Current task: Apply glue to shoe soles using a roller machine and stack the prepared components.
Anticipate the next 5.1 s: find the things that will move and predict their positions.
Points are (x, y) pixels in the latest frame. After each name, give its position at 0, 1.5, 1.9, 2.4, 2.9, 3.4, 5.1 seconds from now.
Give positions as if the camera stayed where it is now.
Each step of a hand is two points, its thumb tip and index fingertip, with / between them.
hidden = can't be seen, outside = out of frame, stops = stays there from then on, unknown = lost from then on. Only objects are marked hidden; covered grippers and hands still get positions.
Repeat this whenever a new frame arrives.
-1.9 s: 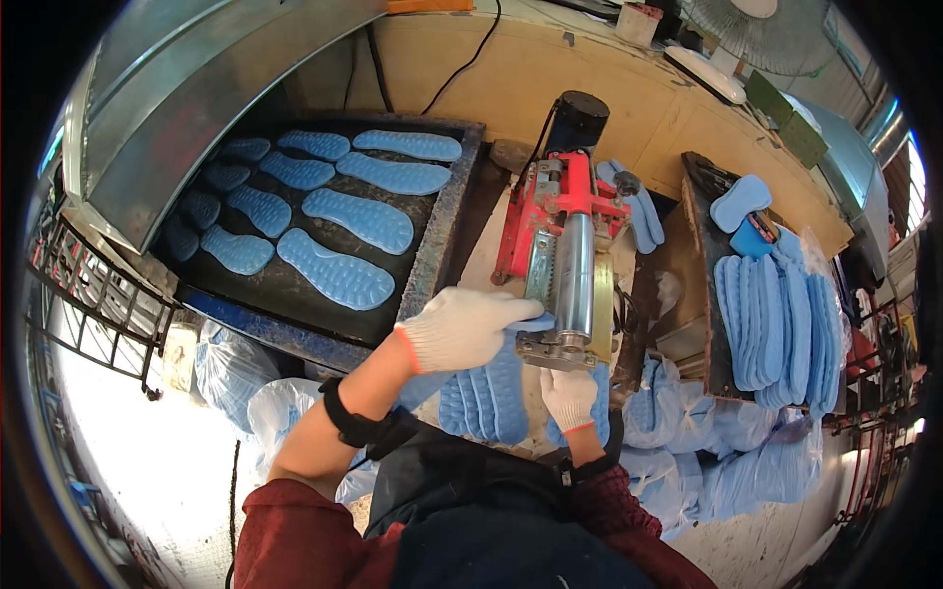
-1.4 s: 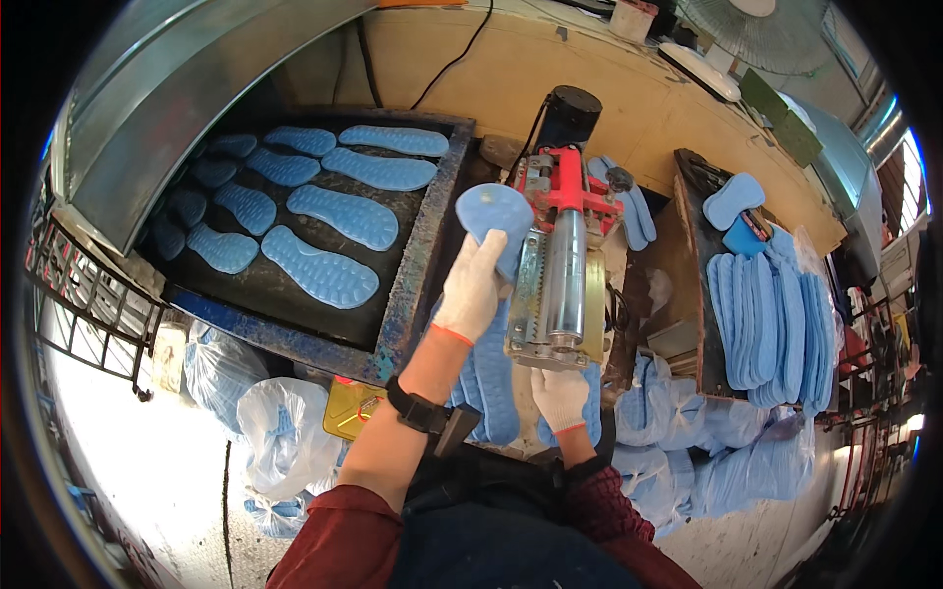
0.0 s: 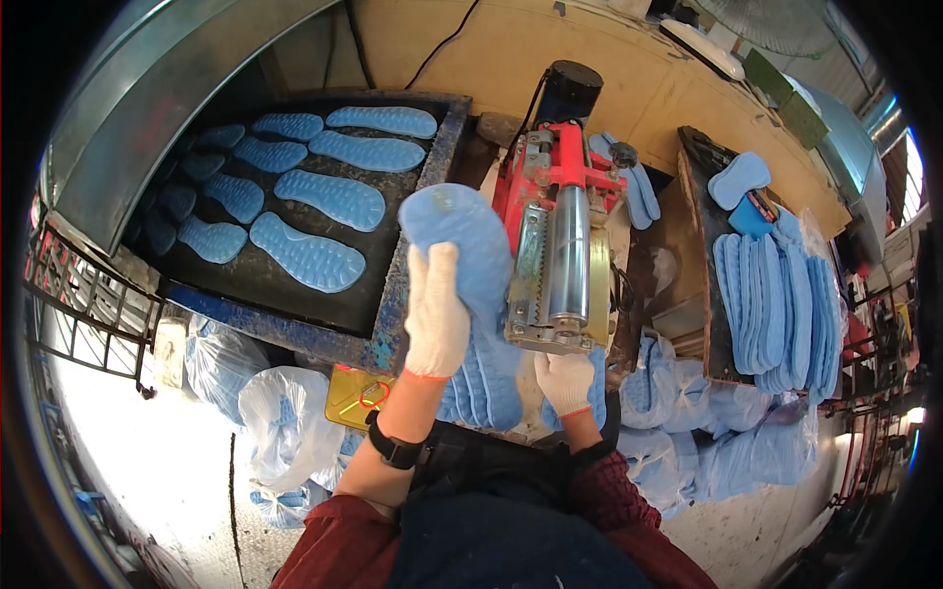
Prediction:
blue textured insole: (464, 265) (461, 268) (467, 256) (419, 250) (508, 245) (440, 258) (646, 377)
left hand: (451, 256)/(447, 230) (477, 293)/(478, 266) (478, 285)/(477, 265) (420, 269)/(426, 250) (484, 264)/(492, 257) (419, 261)/(441, 245) (418, 334)/(426, 303)
right hand: (540, 353)/(547, 352) (539, 348)/(548, 348) (539, 350)/(549, 344) (540, 350)/(548, 349) (540, 350)/(546, 350) (540, 354)/(547, 352) (682, 370)/(662, 336)

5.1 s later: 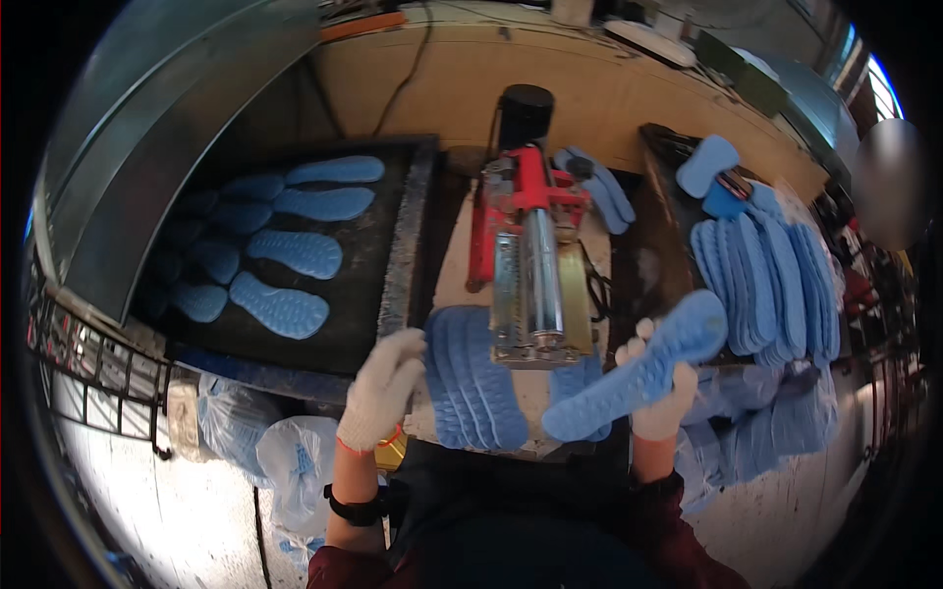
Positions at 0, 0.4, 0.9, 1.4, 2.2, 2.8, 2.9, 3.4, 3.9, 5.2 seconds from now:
blue textured insole: (637, 375) (574, 376) (564, 379) (566, 398) (558, 373) (559, 377) (559, 378) (556, 376) (568, 397) (571, 393)
left hand: (414, 368)/(418, 339) (408, 331)/(390, 294) (411, 332)/(388, 291) (425, 327)/(399, 290) (384, 320)/(367, 287) (423, 326)/(408, 293) (424, 326)/(407, 293) (420, 329)/(409, 295) (427, 331)/(412, 296) (428, 332)/(410, 307)
right hand: (670, 363)/(646, 334) (593, 356)/(577, 348) (575, 356)/(563, 358) (562, 371)/(560, 360) (564, 356)/(555, 349) (556, 363)/(552, 351) (555, 364)/(552, 351) (564, 356)/(553, 349) (569, 367)/(564, 357) (566, 363)/(567, 354)

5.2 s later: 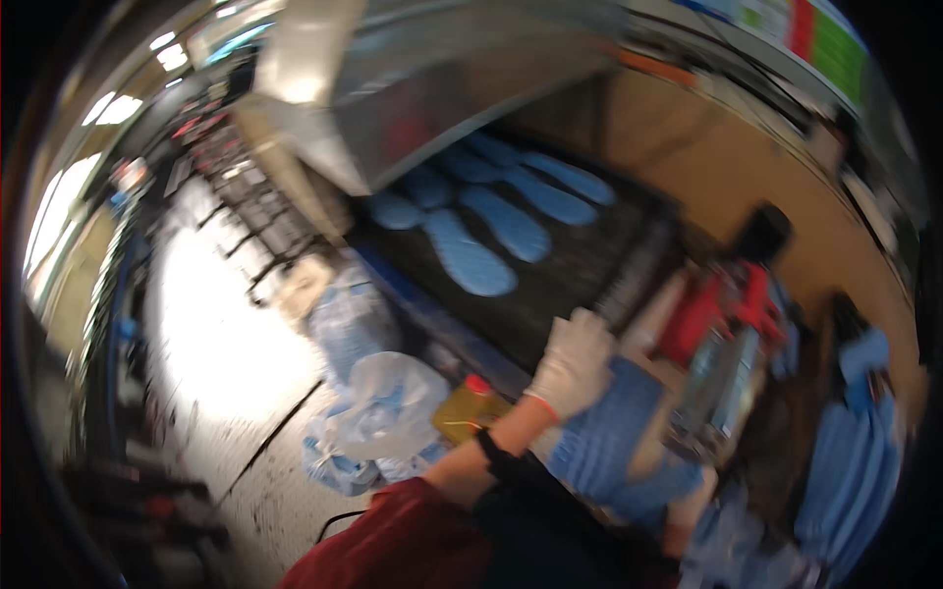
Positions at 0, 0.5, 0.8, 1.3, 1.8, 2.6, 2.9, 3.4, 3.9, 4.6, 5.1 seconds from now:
blue textured insole: (663, 489) (712, 482) (760, 418) (739, 386) (694, 364) (561, 320) stops
blue textured insole: (623, 427) (623, 427) (623, 427) (623, 427) (623, 427) (744, 432) (760, 394) (741, 403) (630, 425) (590, 279) (603, 279)
blue textured insole: hidden hidden hidden hidden hidden (612, 430) (612, 430) hidden hidden (671, 475) (768, 413)
left hand: (606, 372)/(606, 342) (603, 369)/(608, 330) (625, 377)/(633, 338) (722, 351)/(735, 306) (662, 360)/(670, 343) (552, 308)/(530, 293) (604, 344)/(595, 301) (710, 356)/(712, 310) (627, 389)/(641, 377) (587, 284)/(566, 240) (571, 327)/(574, 301)
right hand: (679, 462)/(683, 455) (712, 474)/(721, 458) (759, 442)/(775, 410) (789, 431)/(794, 415) (652, 456)/(653, 452) (718, 451)/(730, 430) (757, 428)/(765, 395) (722, 458)/(725, 447) (679, 459)/(701, 443) (669, 459)/(695, 452) (754, 448)/(770, 429)

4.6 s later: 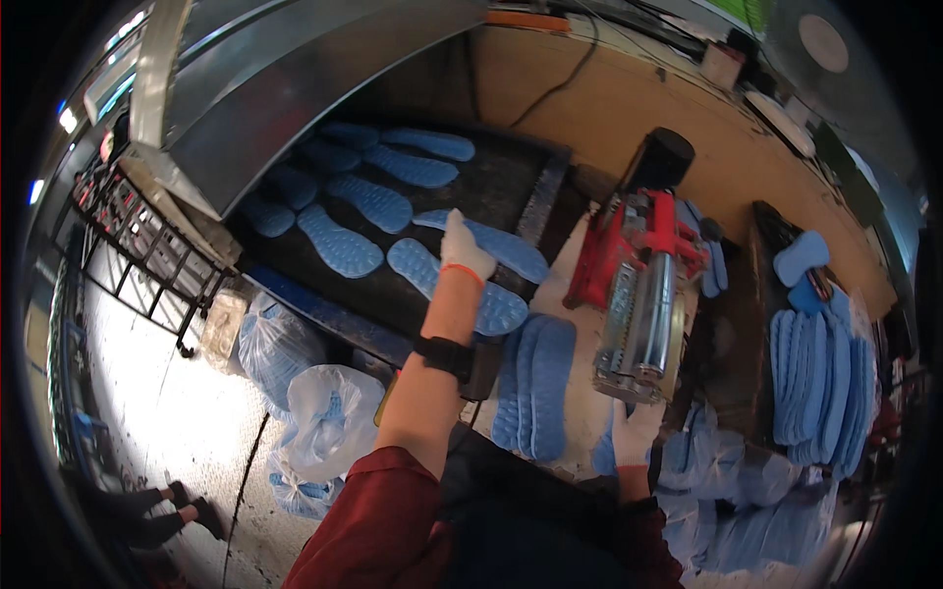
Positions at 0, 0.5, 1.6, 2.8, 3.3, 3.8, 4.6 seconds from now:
blue textured insole: (485, 243) (440, 234) stops
blue textured insole: (625, 417) (709, 335) (583, 316) (500, 198) stops
blue textured insole: (550, 386) (550, 386) (550, 386) (698, 327) (670, 324) (587, 308) (518, 163)
left hand: (484, 249)/(453, 209) (467, 297)/(467, 270) (548, 332)/(556, 323) (535, 185)/(520, 170) (599, 265)/(601, 229) (540, 320)/(565, 329) (499, 135)/(522, 136)
right hand: (620, 400)/(644, 386) (703, 371)/(715, 349) (575, 386)/(583, 374) (709, 363)/(710, 330) (696, 387)/(699, 375) (618, 407)/(639, 390) (620, 417)/(641, 402)

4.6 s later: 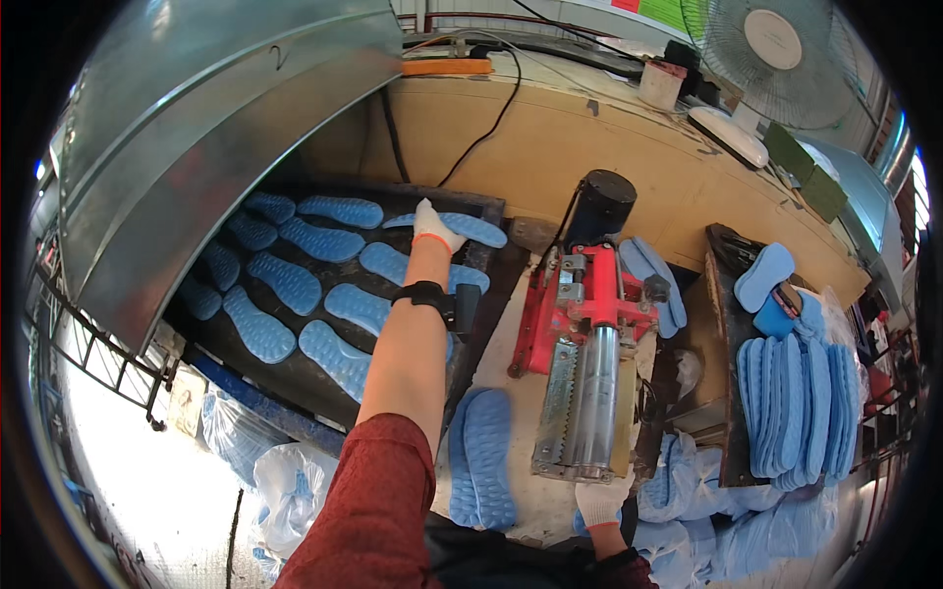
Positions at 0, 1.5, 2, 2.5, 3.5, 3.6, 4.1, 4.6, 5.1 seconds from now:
blue textured insole: (449, 225) (423, 228) stops
blue textured insole: hidden (567, 368) (563, 399) (480, 479) (501, 400) (503, 398) (485, 390) (515, 382) (508, 488)
left hand: (427, 198)/(452, 195) (537, 372)/(558, 337) (528, 402)/(554, 378) (490, 432)/(522, 402) (523, 417)/(522, 396) (515, 412)/(523, 401) (489, 409)/(489, 383) (497, 375)/(500, 353) (482, 447)/(494, 439)
right hand: (588, 472)/(607, 454) (595, 459)/(598, 453) (596, 461)/(597, 452) (596, 459)/(599, 452) (598, 459)/(600, 457) (598, 459)/(600, 457) (599, 461)/(600, 457) (597, 461)/(599, 454) (542, 482)/(533, 472)

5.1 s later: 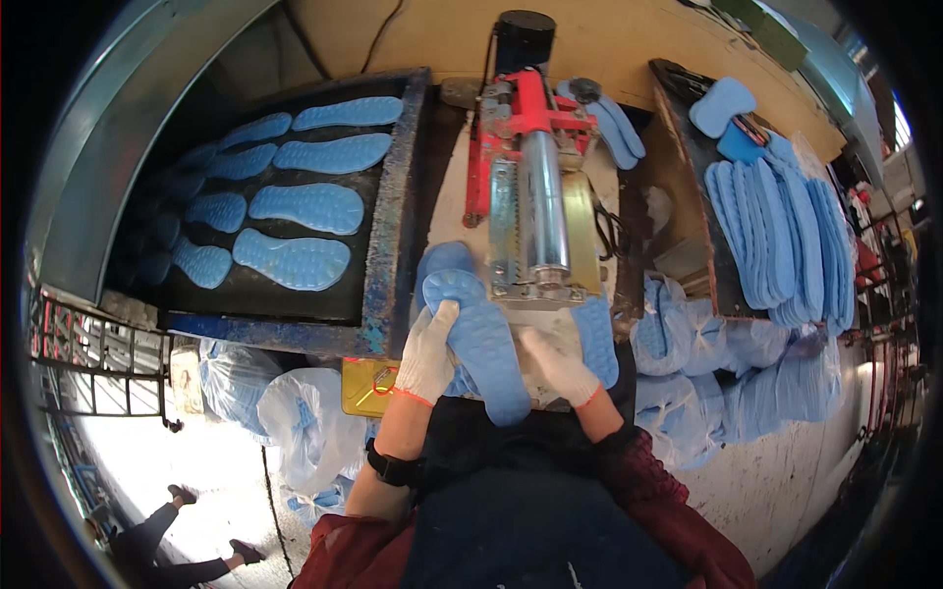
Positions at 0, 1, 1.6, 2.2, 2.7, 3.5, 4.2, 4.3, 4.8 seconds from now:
blue textured insole: (480, 342) (590, 342) (578, 323) (595, 334) (613, 355) (590, 349) (570, 305) stops
left hand: (444, 302)/(458, 294) (484, 305)/(457, 266) (475, 280)/(471, 264) (489, 277)/(476, 257) (488, 286)/(476, 261) (477, 282)/(467, 258) (464, 275)/(453, 272) (468, 275)/(457, 270) (470, 276)/(462, 271)
right hand: (522, 336)/(513, 329) (604, 315)/(603, 299) (605, 311)/(603, 297) (621, 298)/(614, 291) (640, 315)/(641, 308) (621, 312)/(609, 311) (607, 297)/(591, 301) stops

